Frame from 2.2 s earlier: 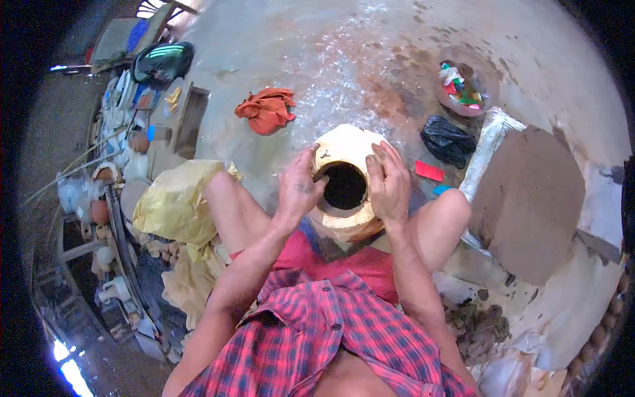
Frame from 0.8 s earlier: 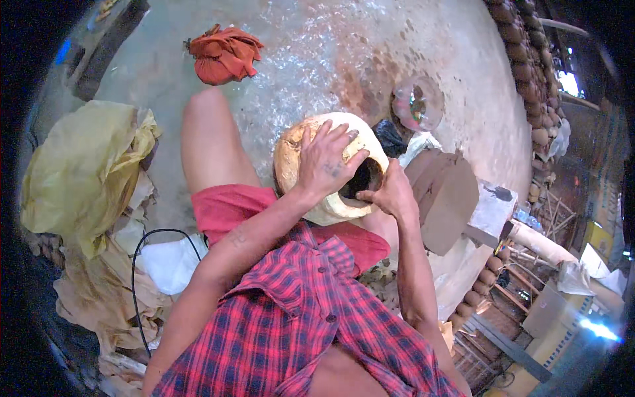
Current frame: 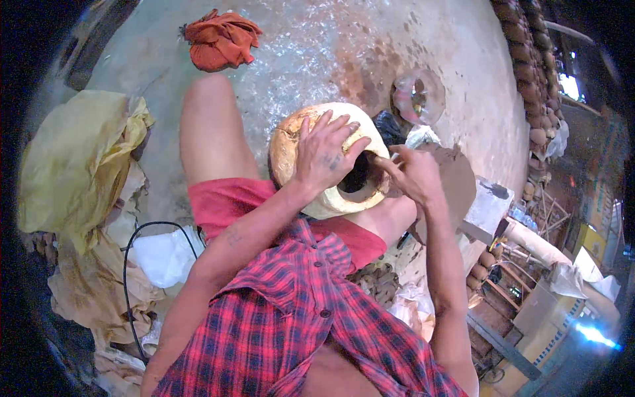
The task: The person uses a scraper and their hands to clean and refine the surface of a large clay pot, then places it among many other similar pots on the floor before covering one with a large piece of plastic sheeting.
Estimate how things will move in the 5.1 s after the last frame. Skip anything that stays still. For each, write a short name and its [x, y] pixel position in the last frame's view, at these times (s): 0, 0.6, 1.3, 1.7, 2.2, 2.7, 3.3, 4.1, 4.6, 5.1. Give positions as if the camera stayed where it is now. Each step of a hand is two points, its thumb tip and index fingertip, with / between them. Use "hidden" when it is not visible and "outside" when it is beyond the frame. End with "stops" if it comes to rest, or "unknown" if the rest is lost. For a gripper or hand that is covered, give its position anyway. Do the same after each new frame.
cream plaster mold half: [332, 124] [339, 128] [335, 125] [326, 124] [334, 125] [355, 130] [364, 141] [365, 149] [368, 147] [365, 154]
left hand: [365, 144]/[354, 126] [355, 135]/[353, 123] [357, 137]/[355, 124] [361, 139]/[356, 128] [361, 139]/[353, 126] [354, 137]/[349, 124] [352, 126]/[341, 123] [350, 124]/[345, 115] [352, 124]/[347, 114] [343, 139]/[351, 123]
right hand: [381, 164]/[396, 162] [390, 182]/[376, 164] [376, 190]/[379, 183] [375, 223]/[367, 193] [374, 222]/[372, 181] [313, 234]/[339, 190] [318, 237]/[337, 196] [295, 194]/[317, 171] [334, 229]/[343, 186] [287, 158]/[308, 171]

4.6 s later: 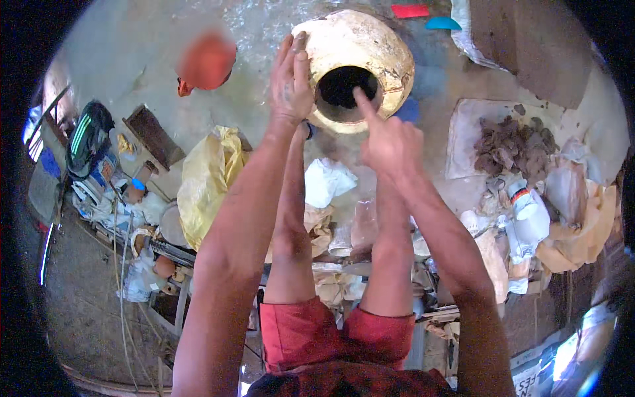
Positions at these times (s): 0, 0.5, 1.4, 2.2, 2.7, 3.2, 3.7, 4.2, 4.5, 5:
cream plaster mold half: [354, 42] [362, 44] [365, 45] [365, 45] [364, 43] [365, 45] [362, 44] [365, 49] [363, 44] [327, 44]
left hand: [303, 53]/[305, 36] [318, 64]/[320, 34] [307, 60]/[310, 31] [316, 55]/[309, 31] [314, 57]/[307, 29] [308, 54]/[308, 29] [312, 56]/[306, 28] [316, 82]/[318, 36] [316, 61]/[303, 40] [313, 60]/[298, 52]
right hand: [375, 142]/[366, 93] [286, 126]/[326, 102] [315, 54]/[314, 62] [296, 126]/[335, 98] [307, 119]/[332, 110] [313, 90]/[333, 71] [347, 144]/[364, 107] [317, 94]/[357, 75] [359, 113]/[357, 96] [349, 90]/[355, 86]

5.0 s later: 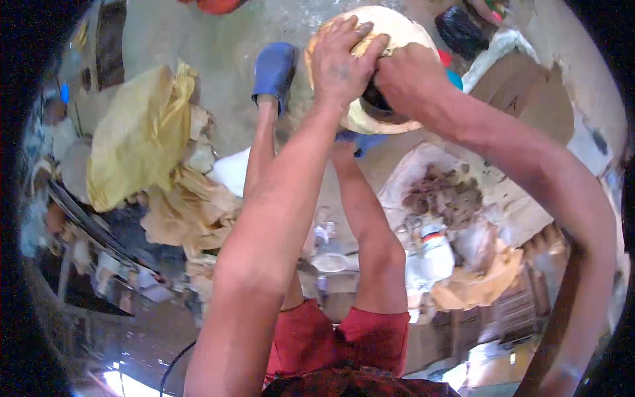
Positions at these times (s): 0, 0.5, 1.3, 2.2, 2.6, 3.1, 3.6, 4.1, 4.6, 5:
cream plaster mold half: [377, 35] [372, 42] [380, 43] [379, 50] [369, 45] [369, 45] [384, 40] [376, 51] stops
black plastic bag: [461, 32] [461, 32] [461, 32] [461, 33] [485, 92] [457, 140] [380, 137] hidden hidden hidden
left hand: [388, 41]/[369, 24] [385, 39]/[363, 25] [374, 43]/[363, 26] [363, 47]/[353, 24] [465, 141]/[456, 104] [416, 191]/[413, 188] [349, 34]/[324, 21] [352, 48]/[339, 33] [356, 49]/[342, 31] [362, 46]/[346, 31]
right hand: [392, 87]/[397, 87] [440, 129]/[420, 94] [465, 113]/[470, 104] [458, 45]/[468, 45] [456, 101]/[467, 88] [423, 143]/[445, 133] [382, 84]/[388, 82] [375, 82]/[382, 78] [381, 82]/[388, 77] [384, 76]/[391, 70]

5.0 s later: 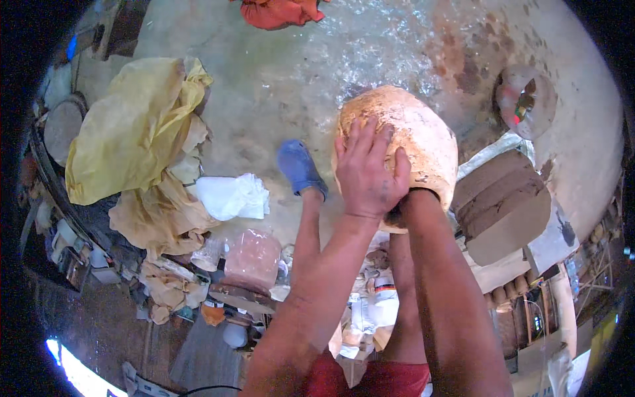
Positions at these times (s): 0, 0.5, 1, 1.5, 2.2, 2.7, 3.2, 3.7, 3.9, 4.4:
cream plaster mold half: [402, 136] [400, 135] [398, 138] [399, 135] [406, 134] [418, 140] [423, 139] [419, 141] stops
black plastic bag: hidden hidden hidden hidden hidden [503, 160] [472, 142] stops
left hand: [398, 150]/[388, 125] [392, 152]/[384, 127] [381, 153]/[378, 127] [382, 151]/[377, 125] [392, 146]/[386, 122] [394, 140]/[389, 123] [406, 141]/[386, 128] [393, 175]/[383, 142] stops
right hand: [397, 166]/[403, 158] [390, 183]/[396, 174] [385, 178]/[391, 169] [383, 167]/[388, 159] [390, 196]/[394, 183] [493, 165]/[503, 166] [416, 204]/[450, 191] [405, 203]/[445, 187] stops

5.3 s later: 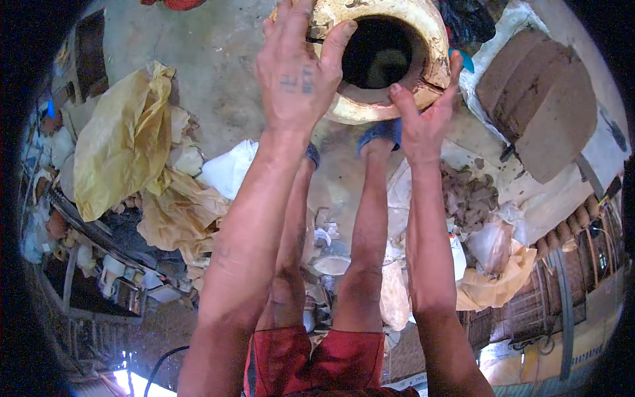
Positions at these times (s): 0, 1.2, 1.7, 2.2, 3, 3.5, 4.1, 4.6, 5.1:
cream plaster mold half: [382, 7] [393, 4] [373, 13] [354, 33] [357, 32] [358, 31] outside outside outside
cream plaster mold half: [369, 113] [339, 114] [336, 129] stops
left hand: [340, 27]/outside [319, 32]/[288, 2] outside/[267, 3] outside/[315, 3] outside outside outside unknown
right hand: [395, 86]/[455, 53] [379, 91]/[448, 53] [458, 41]/[434, 40] [430, 25]/[399, 27] [430, 27]/[406, 32] [439, 34]/[414, 34] outside unknown

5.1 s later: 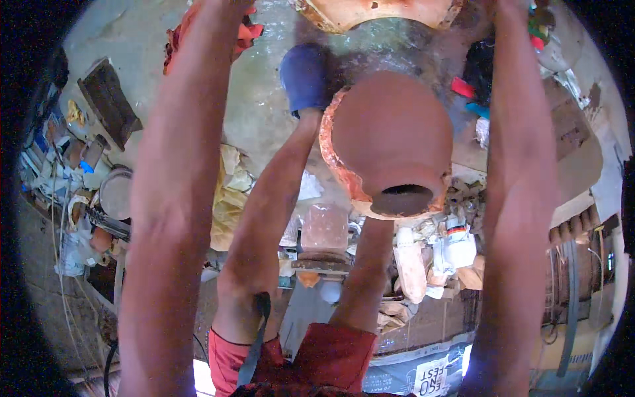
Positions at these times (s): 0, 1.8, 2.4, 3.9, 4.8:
cream plaster mold half: [379, 10] [376, 47] [376, 47] [376, 47] hidden
cream plaster mold half: [365, 204] [367, 209] [350, 184] hidden hidden
large brown clay pot: [392, 141] [388, 149] [361, 161] hidden hidden
left hand: outside [359, 107]/[350, 92] [315, 120]/[323, 117] unknown

